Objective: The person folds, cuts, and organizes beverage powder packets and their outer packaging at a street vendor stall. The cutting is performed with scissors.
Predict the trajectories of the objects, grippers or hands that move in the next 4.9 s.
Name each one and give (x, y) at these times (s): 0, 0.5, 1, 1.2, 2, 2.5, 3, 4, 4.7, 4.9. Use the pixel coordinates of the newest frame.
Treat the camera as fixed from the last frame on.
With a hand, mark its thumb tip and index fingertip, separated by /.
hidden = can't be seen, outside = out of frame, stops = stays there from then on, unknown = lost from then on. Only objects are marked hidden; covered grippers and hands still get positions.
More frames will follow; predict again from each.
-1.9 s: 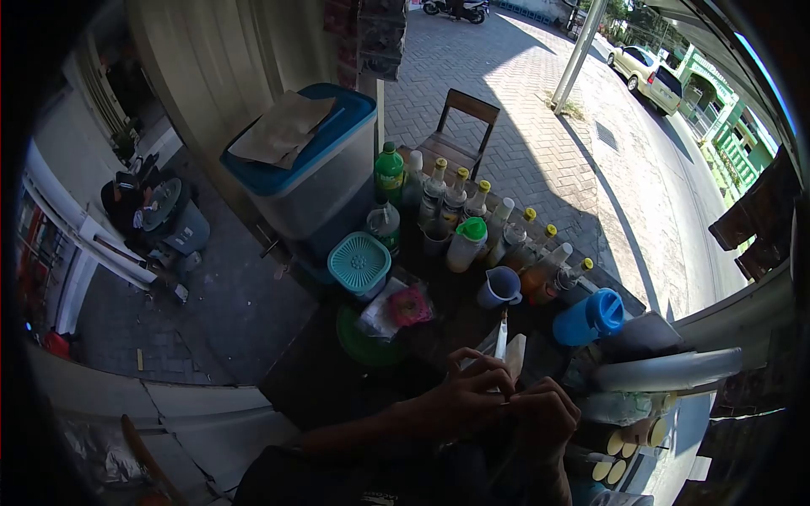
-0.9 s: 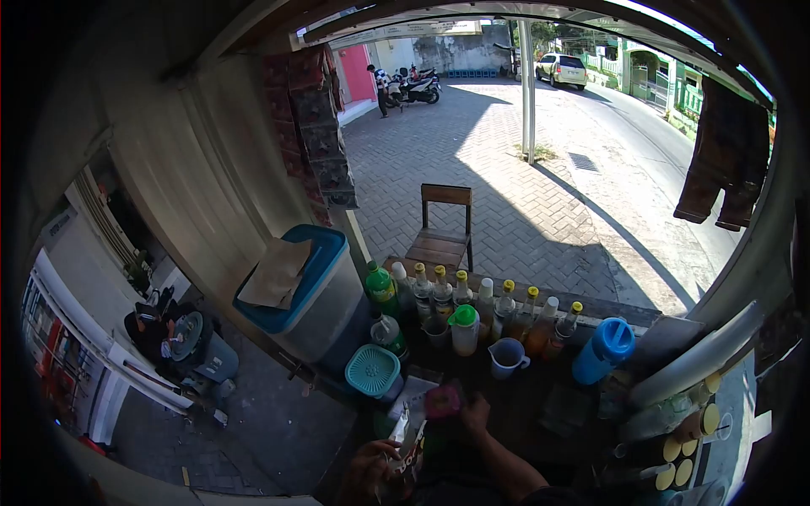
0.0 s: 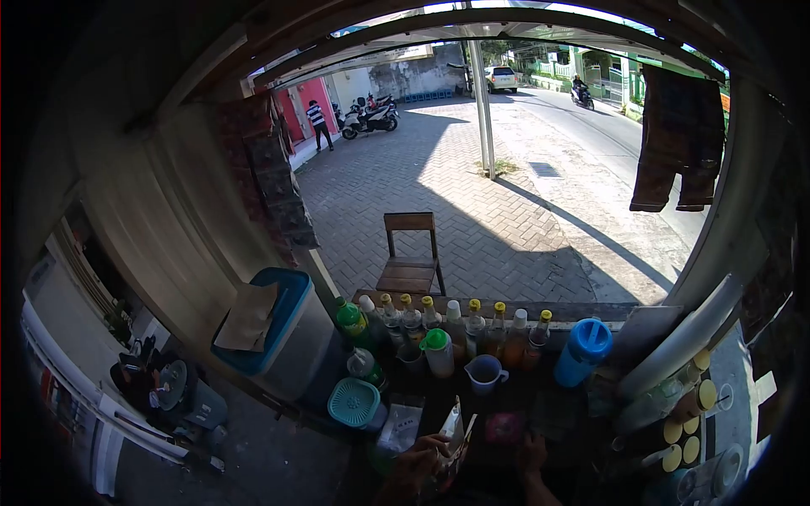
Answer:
Booster foil powder pouch: (452, 448) (456, 448) (453, 450) (448, 450) (443, 429) (475, 425) (491, 427) (489, 426) (489, 418) (488, 427)
small pink plastic bag: (505, 428) (501, 430) (503, 429) (492, 427) (473, 419) stops
left hand: (433, 450)/(436, 472) (436, 456)/(437, 476) (432, 452)/(435, 470) (428, 448)/(432, 466) (431, 443)/(440, 453) (472, 449)/(471, 456) (488, 456)/(489, 453) (484, 450)/(488, 452) (479, 449)/(477, 454) (482, 456)/(480, 460)
right hand: (522, 445)/(524, 436) (518, 442)/(519, 439) (511, 433)/(513, 432) (504, 433)/(501, 429) (521, 438)/(521, 436) (495, 444)/(493, 438) (496, 438)/(496, 430) (493, 455)/(492, 447) (512, 435)/(484, 436) (508, 432)/(486, 431)

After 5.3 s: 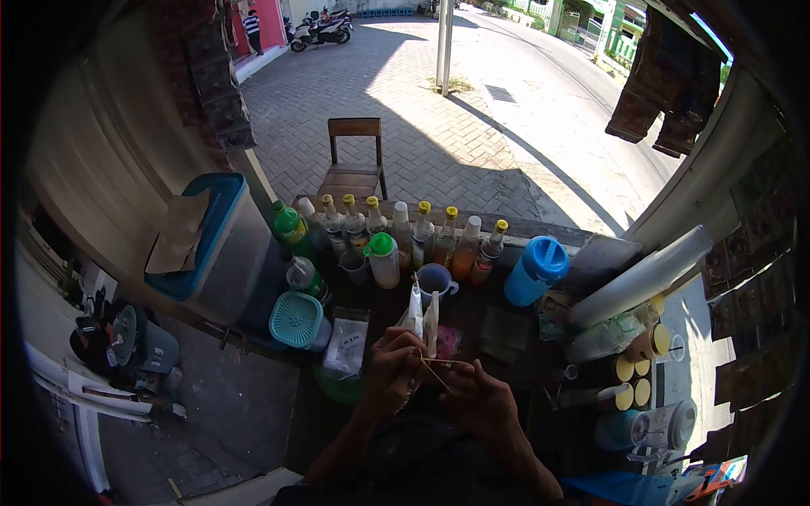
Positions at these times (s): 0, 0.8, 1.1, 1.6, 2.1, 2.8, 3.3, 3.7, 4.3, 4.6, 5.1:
Booster foil powder pouch: (421, 331) (408, 345) (430, 332) (451, 333) (464, 353) (460, 334) (465, 341) (464, 348) (444, 339) (432, 334) (449, 342)
left hand: (416, 353)/(421, 363) (392, 343)/(398, 364) (425, 375)/(423, 379) (437, 384)/(449, 383) (454, 396)/(478, 384) (458, 384)/(462, 368) (464, 370)/(471, 358) (450, 367)/(451, 359) (426, 345)/(433, 343) (414, 333)/(425, 336) (434, 365)/(439, 362)
right hand: (481, 358)/(452, 363) (442, 379)/(438, 378) (428, 359)/(421, 340) (440, 381)/(426, 362) (470, 388)/(449, 385) (478, 368)/(467, 361) (483, 364)/(472, 360) (485, 354)/(487, 316) (456, 389)/(466, 373) (442, 407)/(444, 396) (472, 339)/(452, 350)

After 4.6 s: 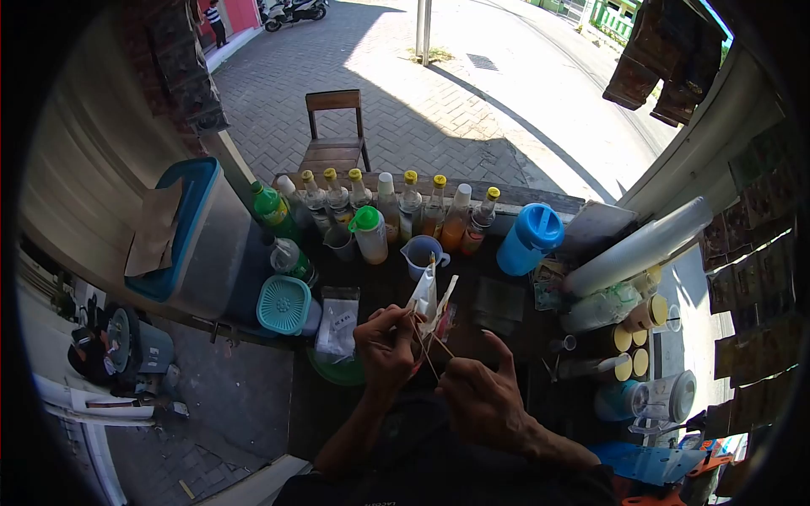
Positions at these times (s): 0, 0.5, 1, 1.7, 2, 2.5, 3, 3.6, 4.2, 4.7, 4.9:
Booster foil powder pouch: (428, 314) (447, 322) (456, 334) (439, 324) (456, 343) (444, 331) (427, 322) (443, 328) (445, 337) (433, 323) (434, 324)
rubber band: (433, 352) (444, 355) (438, 349) (429, 340) (428, 346) (425, 355) (422, 363) hidden hidden (414, 344) (415, 349)
left hand: (408, 314)/(420, 316) (432, 347)/(437, 344) (444, 353)/(452, 353) (414, 319)/(423, 320) (439, 343)/(447, 343) (442, 357)/(447, 361) (402, 318)/(414, 326) (431, 345)/(437, 347) (448, 357)/(446, 357) (404, 322)/(415, 333) (409, 325)/(420, 336)
right hand: (444, 393)/(446, 381) (471, 318)/(451, 331) (465, 328)/(459, 341) (439, 387)/(442, 380) (453, 339)/(438, 333) (453, 336)/(452, 337) (421, 413)/(428, 403) (464, 327)/(438, 328) (458, 338)/(450, 343) (431, 398)/(428, 379) (430, 397)/(421, 383)

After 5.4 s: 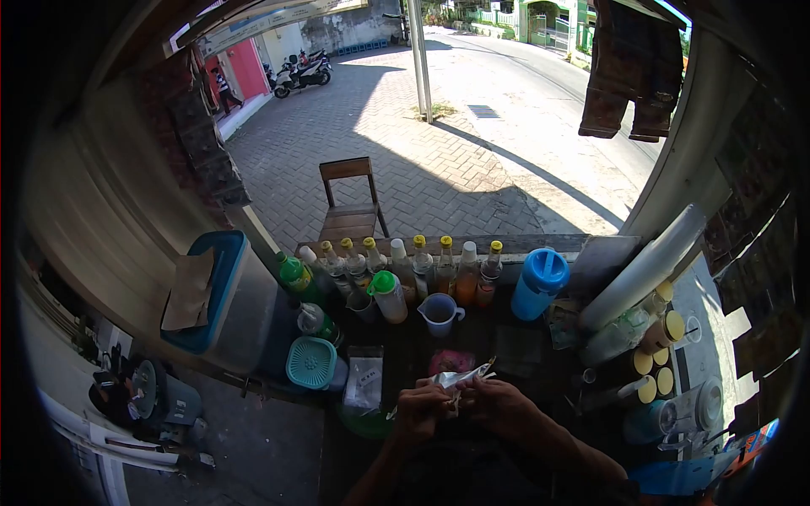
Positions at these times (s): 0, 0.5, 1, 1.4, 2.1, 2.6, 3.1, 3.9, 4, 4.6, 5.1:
Booster foil powder pouch: (457, 383) (454, 384) (449, 377) (439, 373) (452, 378) (443, 368) (451, 371) (459, 384) stops
left hand: (443, 399)/(446, 399) (441, 390)/(442, 391) (430, 380)/(437, 384) (415, 377)/(424, 381) (436, 391)/(436, 393) (418, 371)/(427, 378) (432, 380)/(435, 386) (437, 400)/(432, 385) (429, 384)/(438, 387) (410, 335)/(411, 347) (413, 343)/(414, 344)
right hand: (475, 376)/(457, 385) (455, 401)/(447, 393) (450, 421)/(439, 407) (439, 423)/(434, 408) (451, 394)/(441, 400) (438, 424)/(435, 397) (464, 385)/(458, 377) (439, 429)/(454, 392) (461, 413)/(513, 380) (435, 426)/(440, 379) (461, 424)/(469, 378)

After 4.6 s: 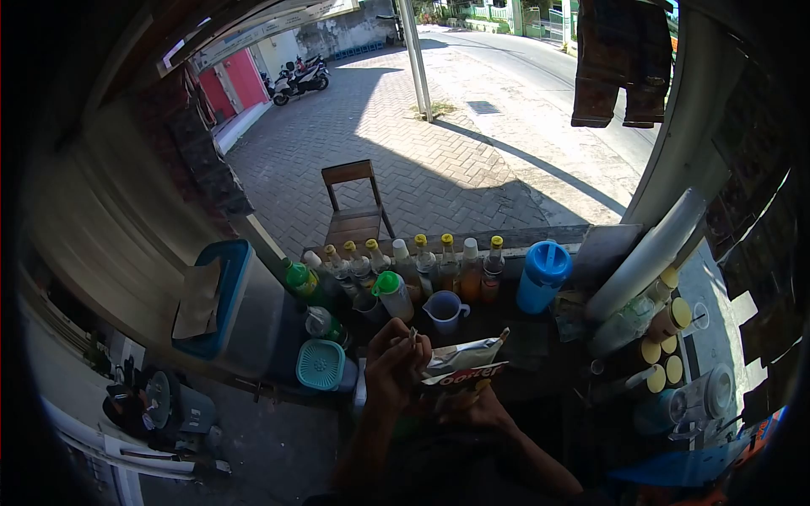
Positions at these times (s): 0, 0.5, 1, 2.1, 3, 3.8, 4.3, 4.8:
left hand: (408, 332)/(410, 344) (415, 341)/(416, 342) (438, 341)/(447, 346) (440, 352)/(439, 342) (446, 353)/(446, 351) (440, 362)/(439, 369) (441, 365)/(436, 365) (452, 382)/(450, 367)
right hand: (441, 421)/(445, 375) (465, 419)/(473, 374) (470, 396)/(485, 365) (485, 350)/(485, 333) (480, 357)/(483, 355) (491, 357)/(485, 363) (483, 371)/(488, 358) (473, 384)/(470, 369)

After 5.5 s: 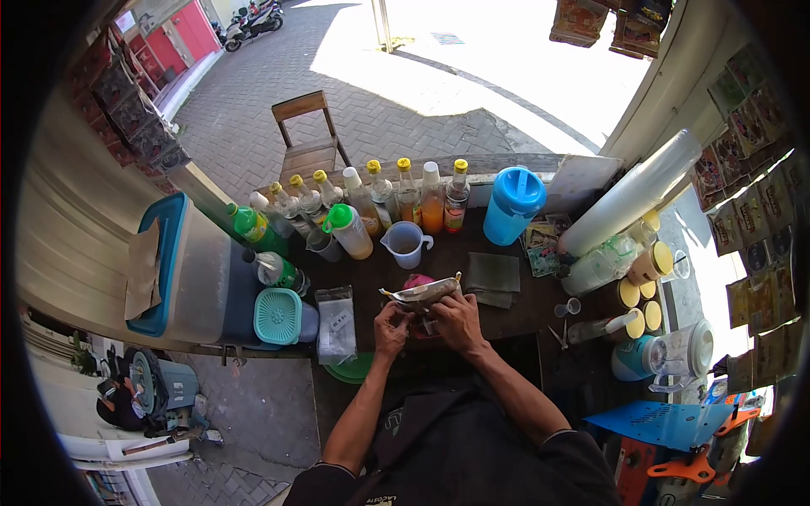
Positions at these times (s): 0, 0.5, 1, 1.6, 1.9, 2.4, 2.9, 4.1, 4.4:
Booster foil powder pouch: (424, 305) (426, 307) (425, 306) (430, 267) (434, 272) (445, 293) (439, 295) (411, 315) (414, 328)
left hand: (414, 315)/(410, 315) (412, 317)/(410, 313) (414, 309)/(404, 292) (433, 329)/(425, 287) (437, 337)/(427, 285) (440, 354)/(432, 297) (422, 354)/(417, 298) (406, 365)/(397, 333) (405, 368)/(396, 337)
right hand: (432, 317)/(432, 313) (450, 313)/(448, 308) (440, 320)/(454, 289) (444, 298)/(451, 282) (473, 220)/(492, 169) (441, 196)/(439, 180) (446, 220)/(448, 218) (482, 243)/(473, 222) (490, 271)/(480, 259)

